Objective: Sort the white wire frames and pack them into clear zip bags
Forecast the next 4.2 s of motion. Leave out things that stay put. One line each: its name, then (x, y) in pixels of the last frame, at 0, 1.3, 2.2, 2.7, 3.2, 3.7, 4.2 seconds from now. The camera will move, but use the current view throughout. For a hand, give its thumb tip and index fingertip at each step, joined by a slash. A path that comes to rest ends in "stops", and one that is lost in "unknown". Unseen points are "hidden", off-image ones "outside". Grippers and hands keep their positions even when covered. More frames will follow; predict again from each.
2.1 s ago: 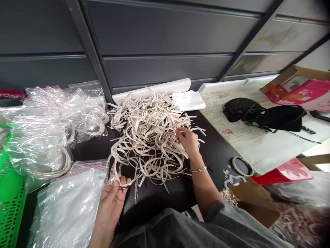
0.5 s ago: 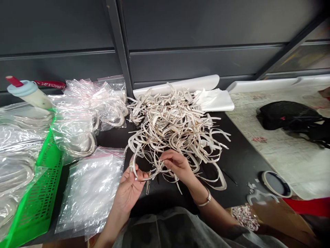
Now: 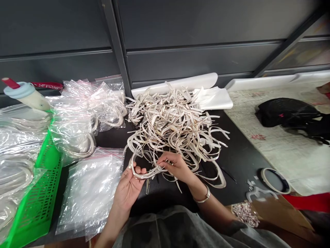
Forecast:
bunch of white wire frames: (137, 170) (138, 164) (137, 162) (140, 159) (141, 158) (141, 157) (136, 162)
white wire frame: hidden hidden (188, 140) (198, 134) (150, 156) (146, 154) hidden
left hand: (133, 170)/(134, 165) (141, 168)/(141, 165) (137, 168)/(142, 162) (142, 169)/(146, 165) (144, 167)/(146, 162) (147, 171)/(147, 166) (136, 168)/(136, 165)
right hand: (159, 163)/(157, 165) (155, 175)/(154, 175) (193, 134)/(192, 132) (204, 125)/(203, 121) (154, 166)/(144, 165) (148, 164)/(144, 162) (191, 120)/(186, 118)

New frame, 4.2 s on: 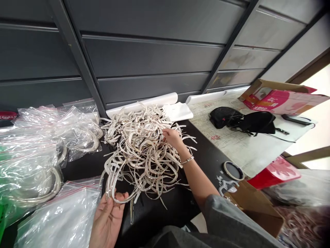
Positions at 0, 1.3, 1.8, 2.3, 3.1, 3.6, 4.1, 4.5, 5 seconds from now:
bunch of white wire frames: (113, 189) (115, 192) (118, 184) (115, 186) (126, 189) (130, 188) (124, 188) (126, 191) (123, 205)
white wire frame: hidden (161, 130) (150, 156) (135, 191) (142, 188) (140, 185) hidden hidden hidden
left hand: (114, 196)/(114, 193) (116, 198)/(117, 196) (118, 190)/(120, 186) (120, 192)/(124, 187) (133, 199)/(138, 189) (134, 199)/(139, 190) (130, 197)/(138, 193) (133, 203)/(139, 198) (125, 221)/(130, 205)
right hand: (164, 133)/(160, 132) (167, 124)/(167, 123) (160, 152)/(156, 154) (143, 186)/(138, 187) (141, 174)/(147, 180) (136, 174)/(132, 177) (124, 191)/(115, 198) (128, 230)/(115, 204) outside

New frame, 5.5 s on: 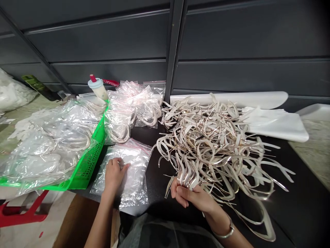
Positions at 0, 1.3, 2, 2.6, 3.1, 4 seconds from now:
bunch of white wire frames: (188, 175) (174, 169) (175, 169) (185, 166) (196, 178) (163, 173)
clear zip bag: (124, 174) (152, 186) (153, 185) (155, 186) (163, 190) (161, 174)
left hand: (127, 163)/(122, 160) (157, 174)/(155, 183) (154, 173)/(156, 173) (148, 168)/(152, 168) (158, 166)/(164, 167) (178, 178)/(182, 169)
right hand: (177, 187)/(173, 197) (158, 179)/(159, 183) (158, 182)/(159, 184) (166, 174)/(170, 179) (171, 179)/(169, 178) (159, 177)/(155, 181)

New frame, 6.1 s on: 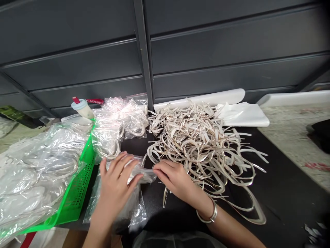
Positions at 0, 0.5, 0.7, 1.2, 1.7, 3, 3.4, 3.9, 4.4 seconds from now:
bunch of white wire frames: (135, 176) (129, 145) (133, 132) (135, 129) stops
clear zip bag: (135, 175) (125, 134) (130, 123) (133, 122) stops
left hand: (137, 171)/(138, 163) (124, 130)/(124, 131) (127, 117)/(127, 119) (142, 140)/(143, 131) (138, 130)/(141, 123) (139, 156)/(142, 151) stops
right hand: (156, 170)/(153, 175) (172, 178)/(168, 180) (175, 181)/(170, 184) (185, 182)/(181, 185) (191, 180)/(186, 180) (194, 119)/(192, 116) (195, 117)/(191, 109) (172, 150)/(167, 151) (183, 148)/(181, 151)

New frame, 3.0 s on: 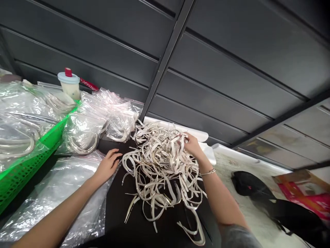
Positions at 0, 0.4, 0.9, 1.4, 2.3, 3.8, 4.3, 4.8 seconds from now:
small handful of white wire frames: hidden hidden hidden (131, 161) (133, 160) (150, 150) hidden hidden
right hand: (179, 141)/(178, 138) (178, 140)/(177, 133) (154, 162)/(149, 161) (161, 163)/(158, 165) (148, 154)/(145, 145) (160, 146)/(155, 147) (157, 193)/(156, 173) (159, 211)/(148, 187)

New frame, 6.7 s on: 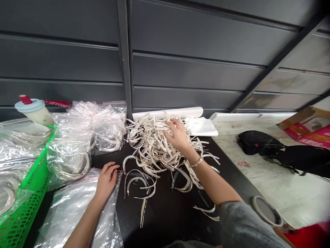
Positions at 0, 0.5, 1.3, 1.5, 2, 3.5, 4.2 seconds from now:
curved silver-edged wire frame: hidden hidden (155, 193) (160, 202) stops
left hand: (115, 170)/(119, 167) (115, 170)/(119, 167) (117, 170)/(120, 167) (116, 170)/(120, 167) (116, 171)/(121, 168) (117, 170)/(120, 168) (121, 170)/(124, 162)
right hand: (163, 131)/(163, 124) (161, 142)/(156, 140) (159, 198)/(148, 195) (163, 161)/(155, 157) (151, 156)/(156, 164) (149, 160)/(151, 164) (166, 151)/(160, 141)

